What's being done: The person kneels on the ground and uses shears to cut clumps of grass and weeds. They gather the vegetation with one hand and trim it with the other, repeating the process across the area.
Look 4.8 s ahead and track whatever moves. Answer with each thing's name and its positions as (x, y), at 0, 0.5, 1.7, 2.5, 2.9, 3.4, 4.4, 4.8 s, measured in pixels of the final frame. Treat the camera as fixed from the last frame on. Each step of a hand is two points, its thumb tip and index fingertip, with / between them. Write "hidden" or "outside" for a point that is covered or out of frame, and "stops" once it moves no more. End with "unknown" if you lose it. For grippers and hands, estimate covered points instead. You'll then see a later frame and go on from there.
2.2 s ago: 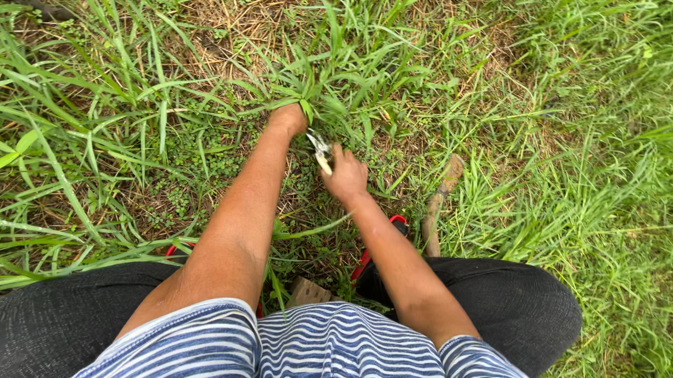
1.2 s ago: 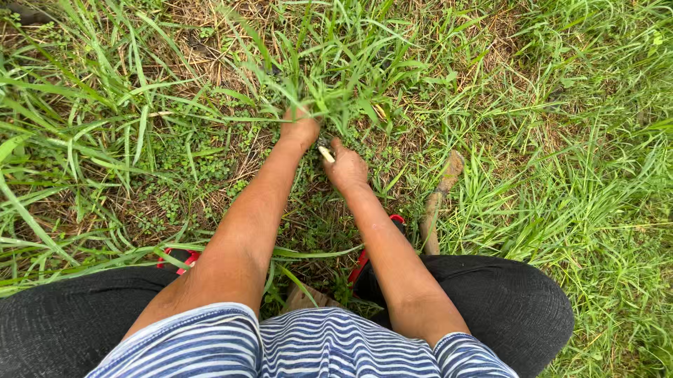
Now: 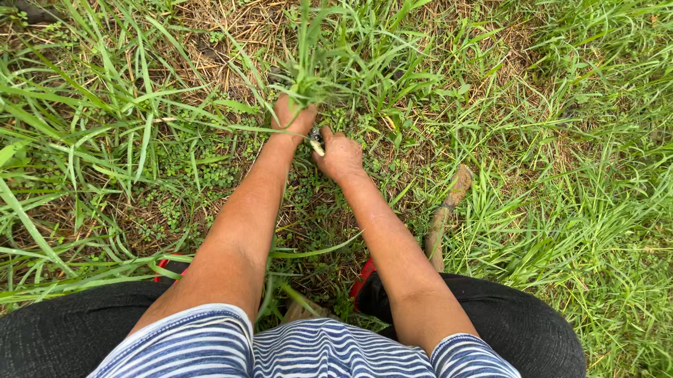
pruning shears with cream handles: (317, 141) (318, 141) (313, 121) (312, 130) (326, 132) (311, 126) (310, 123) (395, 143)
thick bunch of leafy green grass: (303, 82) (297, 83) (288, 73) (269, 59) (311, 71) (278, 85) (275, 72) (372, 132)
left hand: (311, 104)/(303, 101) (308, 104)/(303, 100) (294, 97)/(282, 80) (286, 81)/(284, 86) (320, 103)/(314, 104) (285, 108)/(279, 100) (288, 90)/(281, 85) (355, 166)/(350, 134)
right hand: (316, 157)/(325, 129) (320, 155)/(326, 128) (314, 146)/(323, 113) (319, 154)/(322, 122) (324, 144)/(328, 113) (319, 151)/(317, 117) (317, 133)/(316, 115) (385, 163)/(404, 130)

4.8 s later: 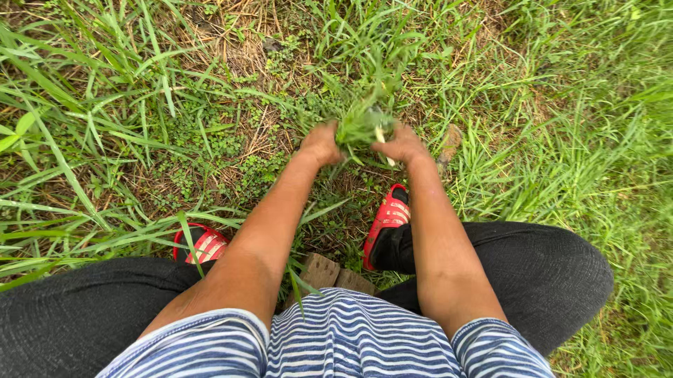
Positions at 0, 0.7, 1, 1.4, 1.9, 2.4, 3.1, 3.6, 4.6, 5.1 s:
pruning shears with cream handles: (380, 132) (347, 166) (346, 167) (400, 118) (408, 120) (364, 128) (353, 143) (321, 133) (348, 132) (339, 143)
thick bunch of leafy green grass: (357, 122) (355, 119) (340, 106) (337, 54) (341, 61) (316, 69) (299, 68) (312, 72) (314, 80) (333, 71)
left hand: (342, 155)/(335, 125) (344, 146)/(336, 140) (335, 134)/(325, 134) (339, 90)/(324, 89) (339, 101)/(324, 96) (316, 105)/(294, 103) (299, 106)/(284, 99) (309, 109)/(291, 91) (326, 121)/(306, 98) (329, 110)/(310, 82)
right hand: (372, 151)/(388, 120) (352, 187)/(354, 153) (348, 183)/(351, 159) (399, 143)/(405, 100) (408, 142)/(407, 105) (362, 143)/(370, 114) (353, 163)/(361, 130) (321, 147)/(327, 116) (351, 151)/(360, 118) (344, 158)/(345, 123)

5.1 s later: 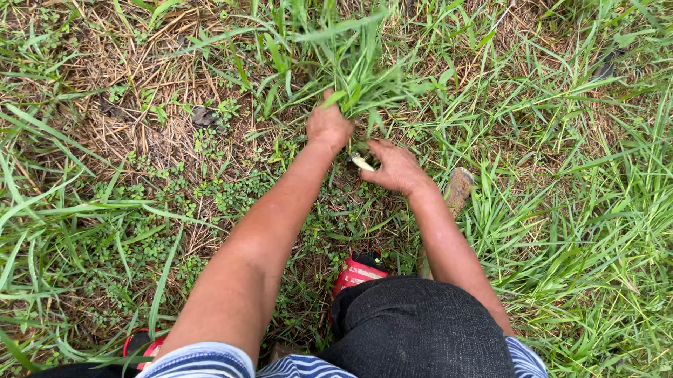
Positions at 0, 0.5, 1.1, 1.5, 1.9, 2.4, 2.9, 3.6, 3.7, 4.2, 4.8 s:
pruning shears with cream handles: (361, 160) (370, 158) (348, 145) (345, 143) (338, 149) (341, 132) (347, 129) (368, 124) (373, 120) (328, 118) (322, 108)
thick bunch of leafy green grass: (355, 82) (349, 69) (303, 73) (289, 77) (297, 57) (269, 77) (252, 67) (194, 48) (187, 46) (242, 54) (215, 49)
left hand: (351, 124)/(332, 95) (351, 103)/(337, 86) (312, 114)/(308, 103) (307, 113)/(302, 105) (318, 101)/(305, 86) (275, 116)/(276, 102) (275, 109)/(275, 92) (218, 87)/(211, 64) (213, 85)/(202, 61) (255, 90)/(239, 75) (233, 88)/(220, 69)
right hand: (364, 177)/(368, 138) (369, 173)/(376, 146) (356, 160)/(356, 123) (353, 161)/(351, 134) (348, 163)/(346, 141) (352, 157)/(346, 117) (352, 142)/(352, 123) (363, 145)/(371, 110) (368, 147)/(374, 104) (328, 139)/(335, 105) (324, 128)/(331, 97)

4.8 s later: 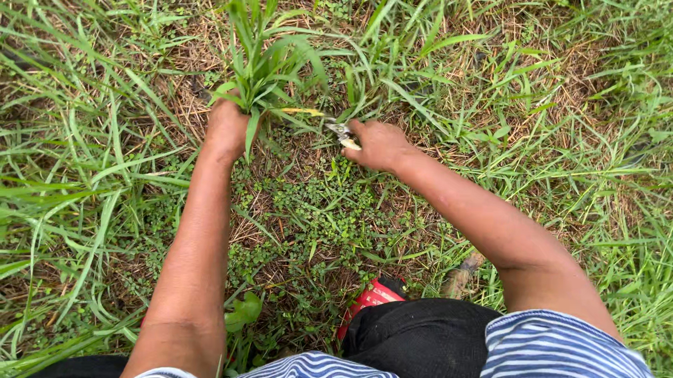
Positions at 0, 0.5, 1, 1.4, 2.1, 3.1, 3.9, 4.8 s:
pruning shears with cream handles: (344, 134) (366, 114) (341, 117) (366, 115) (354, 104) (337, 110) (318, 99) (325, 99)
thick bunch of leafy green grass: (256, 76) (276, 73) (345, 44) (303, 34) (290, 40) (284, 39) (299, 39) (325, 39)
left hand: (266, 110)/(256, 93) (283, 109)/(274, 91) (341, 85)/(327, 60) (304, 78)/(292, 56) (297, 81)/(288, 62) (287, 78)/(278, 65) (309, 72)/(293, 51) (322, 70)/(308, 39)
right hand: (345, 151)/(352, 126) (366, 136)/(374, 102) (338, 120)/(348, 98) (368, 133)/(370, 106) (351, 118)/(359, 90) (340, 128)/(338, 91) (320, 111)/(330, 88) (326, 109)/(338, 91)

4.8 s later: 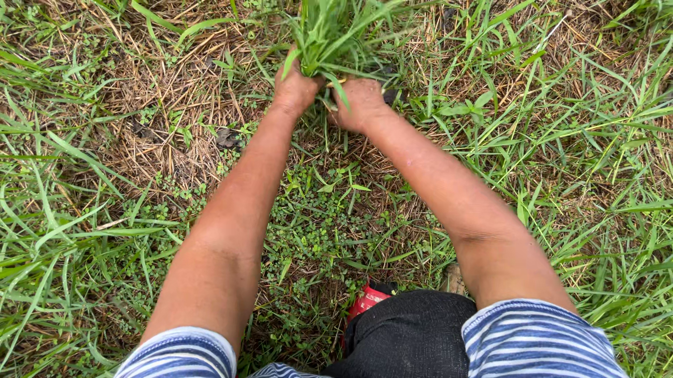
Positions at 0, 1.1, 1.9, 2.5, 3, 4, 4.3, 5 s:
pruning shears with cream handles: (330, 105) (372, 95) (328, 79) (330, 68) (348, 75) (359, 77) (351, 109) (463, 136)
thick bunch of leafy green grass: (322, 44) (283, 35) (240, 31) (241, 31) (245, 33) (279, 44) (289, 55) (408, 94)
left hand: (323, 77)/(305, 47) (303, 64)/(287, 47) (264, 64)/(249, 43) (259, 67)/(249, 46) (266, 66)/(257, 51) (294, 84)/(282, 66) (302, 91)/(298, 69) (403, 134)/(394, 109)
right hand: (332, 115)/(342, 94) (371, 118)/(384, 86) (334, 103)/(338, 64) (336, 95)/(336, 51) (345, 101)/(355, 68) (356, 93)/(371, 63) (353, 128)/(358, 96) (459, 152)/(474, 128)

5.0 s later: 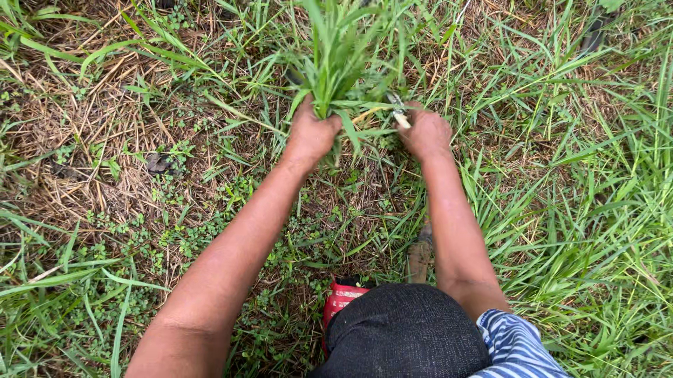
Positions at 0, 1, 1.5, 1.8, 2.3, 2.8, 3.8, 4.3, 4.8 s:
pruning shears with cream handles: (399, 112) (425, 78) (245, 91) (235, 136) (238, 133) (222, 140) (204, 141) (190, 131) (199, 141)
small bunch of thin grass blades: hidden hidden hidden hidden (133, 92) (146, 96) (136, 89) (120, 88) (139, 69)
left hand: (335, 117)/(325, 93) (314, 159)/(301, 130) (217, 143)/(204, 137) (211, 129)/(202, 114) (208, 141)/(210, 135) (175, 129)/(170, 122) (184, 123)/(175, 113) (154, 127)/(149, 121) (166, 117)/(161, 117)
right hand: (397, 129)/(408, 103) (409, 108)/(439, 66) (270, 120)/(256, 71) (251, 159)/(249, 123) (244, 156)/(245, 119) (229, 155)/(228, 128) (210, 156)/(209, 125) (203, 155)/(199, 114) (205, 153)/(200, 129)

